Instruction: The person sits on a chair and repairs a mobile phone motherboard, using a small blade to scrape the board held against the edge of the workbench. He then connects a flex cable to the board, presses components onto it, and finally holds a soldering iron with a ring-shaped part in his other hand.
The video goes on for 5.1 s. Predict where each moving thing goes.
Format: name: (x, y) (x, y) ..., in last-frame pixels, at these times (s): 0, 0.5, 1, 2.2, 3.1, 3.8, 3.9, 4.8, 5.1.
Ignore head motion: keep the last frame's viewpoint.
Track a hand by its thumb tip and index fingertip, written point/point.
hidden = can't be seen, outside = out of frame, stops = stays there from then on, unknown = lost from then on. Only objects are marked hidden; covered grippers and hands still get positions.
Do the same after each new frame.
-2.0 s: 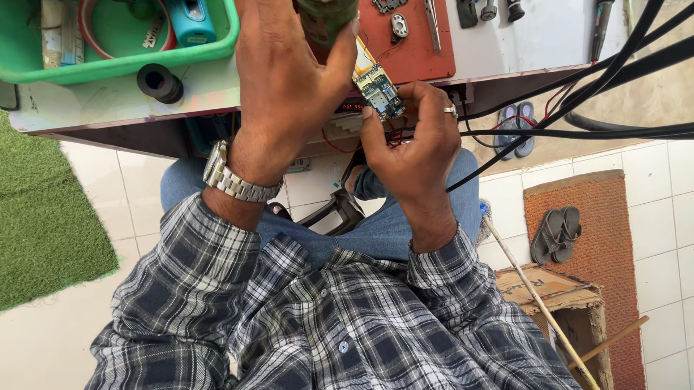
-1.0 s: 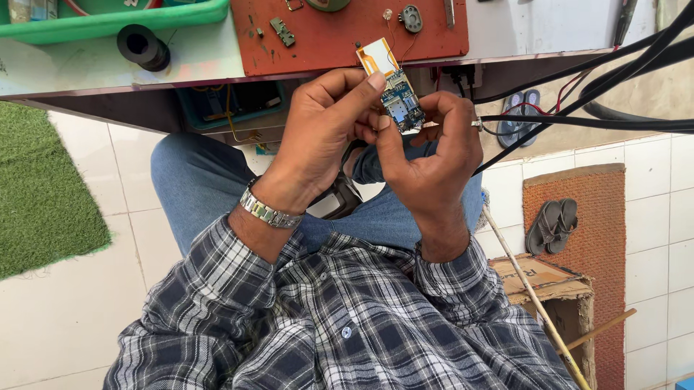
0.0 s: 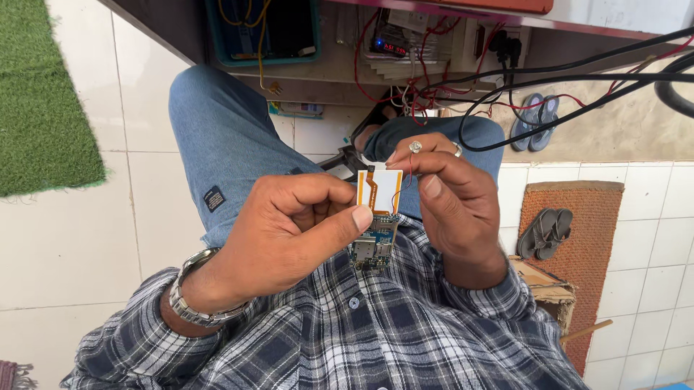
phone motherboard with attached screen: (376, 217) (372, 224) (373, 228) (426, 333) (380, 248) (381, 220) (382, 218) (391, 211) (389, 214)
left hand: (362, 218)/(365, 220) (355, 226)/(352, 240) (343, 242)/(331, 261) (385, 368)/(377, 325) (344, 275)/(330, 295) (338, 224)/(348, 254) (340, 224)/(350, 254) (350, 222)/(358, 247) (346, 226)/(355, 251)
right hand: (430, 184)/(402, 171) (392, 194)/(399, 204) (423, 191)/(415, 203) (396, 218)/(396, 224) (409, 236)/(411, 211) (429, 220)/(422, 200) (428, 222)/(421, 207) (429, 219)/(425, 201) (433, 219)/(428, 201)

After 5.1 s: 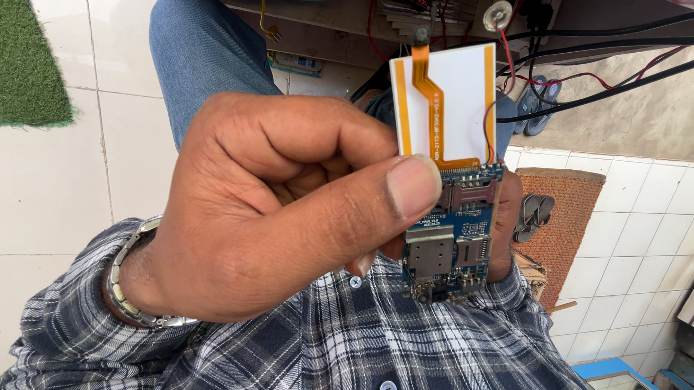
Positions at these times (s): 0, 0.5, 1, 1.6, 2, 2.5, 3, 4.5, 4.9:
phone motherboard with attached screen: (449, 173) (450, 184) (444, 201) (449, 228) (458, 234) (464, 244) (468, 262) (492, 297) (492, 298)
left hand: (397, 183)/(395, 216) (405, 210)/(388, 238) (403, 214)/(398, 240) (413, 234)/(407, 257) (421, 246)/(412, 271) (426, 257)/(413, 283) (438, 288)/(410, 290) (454, 333)/(426, 320) (455, 332)/(427, 316)
right hand: (447, 191)/(442, 172) (456, 194)/(450, 177) (443, 320)/(519, 278) (444, 341)/(525, 286) (453, 346)/(533, 295) (440, 341)/(529, 309) (445, 348)/(527, 316) (481, 333)/(535, 323) (484, 334)/(535, 322)

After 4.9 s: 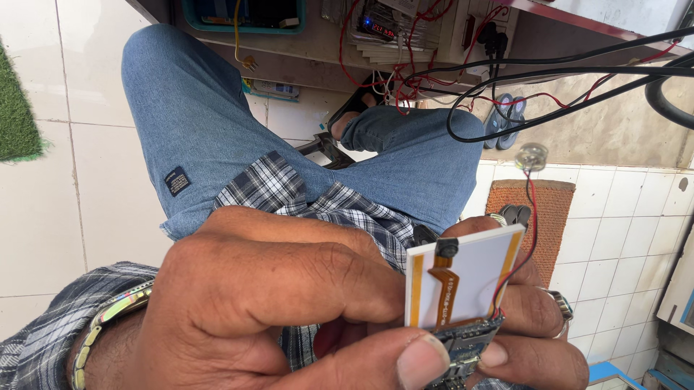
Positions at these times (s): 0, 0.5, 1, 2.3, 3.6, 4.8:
phone motherboard with attached screen: (460, 316) (441, 285) (411, 262) (472, 291) (391, 206) (371, 249)
left hand: (421, 355)/(396, 340) (398, 317)/(377, 327) (365, 271)/(358, 297) (415, 324)/(393, 337) (340, 214)/(315, 245) (342, 277)/(334, 277)
right hand: (458, 353)/(505, 336) (447, 343)/(499, 325) (404, 381)/(474, 326) (475, 311)/(506, 324) (413, 216)/(407, 199) (397, 277)/(389, 252)

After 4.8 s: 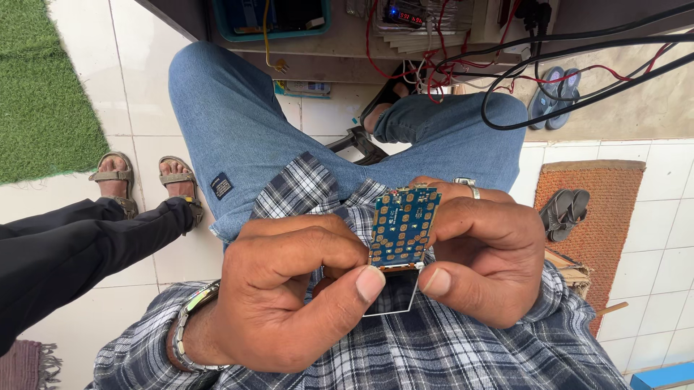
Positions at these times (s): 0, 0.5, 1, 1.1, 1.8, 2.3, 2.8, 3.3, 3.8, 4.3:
phone motherboard with attached screen: (398, 249) (409, 250) (422, 271) (424, 273) (391, 136) (411, 170) (388, 185) (379, 167) (378, 170) (388, 164)
left hand: (369, 278)/(362, 278) (378, 278)/(370, 264) (389, 297)/(386, 272) (389, 305)/(386, 280) (362, 183)/(361, 172) (385, 209)/(392, 190) (368, 212)/(373, 189) (363, 201)/(366, 188) (361, 201)/(365, 181) (368, 195)/(372, 179)
right hand: (425, 278)/(417, 251) (413, 276)/(419, 253) (414, 293)/(420, 260) (416, 297)/(421, 263) (382, 127)/(382, 117) (406, 160)/(407, 144) (393, 185)/(390, 167) (390, 176)/(385, 160) (391, 177)/(387, 161) (395, 173)/(390, 161)

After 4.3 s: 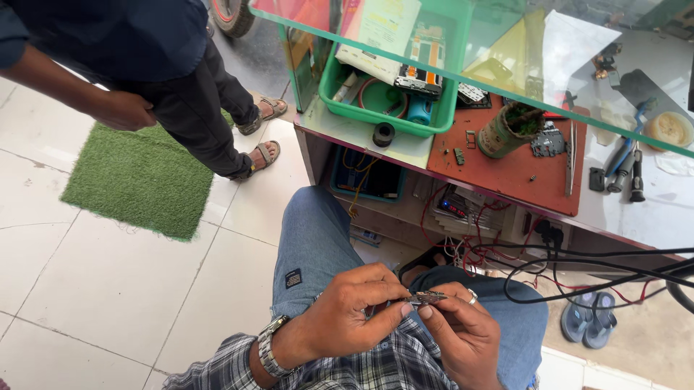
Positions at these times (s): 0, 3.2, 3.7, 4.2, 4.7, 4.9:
phone motherboard with attached screen: (423, 298) (393, 304) (397, 307) (411, 303) (419, 343) (410, 349)
left hand: (405, 311)/(411, 301) (296, 279)/(294, 253) unknown
right hand: (426, 312)/(424, 300) (402, 318)/(403, 300) (404, 320)/(406, 302) (417, 314)/(420, 296) (433, 330)/(432, 316) (418, 341)/(418, 324)

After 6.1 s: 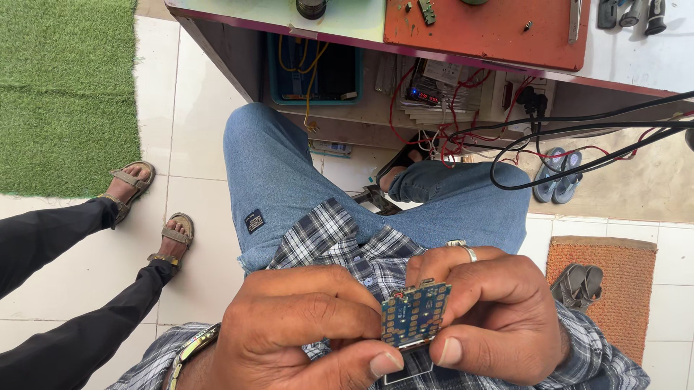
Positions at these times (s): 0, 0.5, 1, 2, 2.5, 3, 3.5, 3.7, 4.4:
phone motherboard with attached screen: (412, 330) (412, 327) (405, 307) (415, 318) (416, 295) (380, 217) (391, 223) (401, 241) (421, 272)
left hand: (387, 362)/(375, 344) (386, 358)/(376, 340) (386, 339)/(381, 305) (400, 300)/(403, 315) (381, 317)/(376, 280) (368, 233)/(355, 252) (375, 243)/(362, 255) (385, 262)/(372, 267) (398, 303)/(378, 291)
right hand: (439, 355)/(447, 340) (438, 351)/(446, 339) (421, 329)/(418, 306) (449, 297)/(432, 298) (446, 284)/(446, 286) (447, 236)/(419, 243) (437, 299)/(427, 287) (434, 310)/(431, 296) (435, 327)/(439, 300)

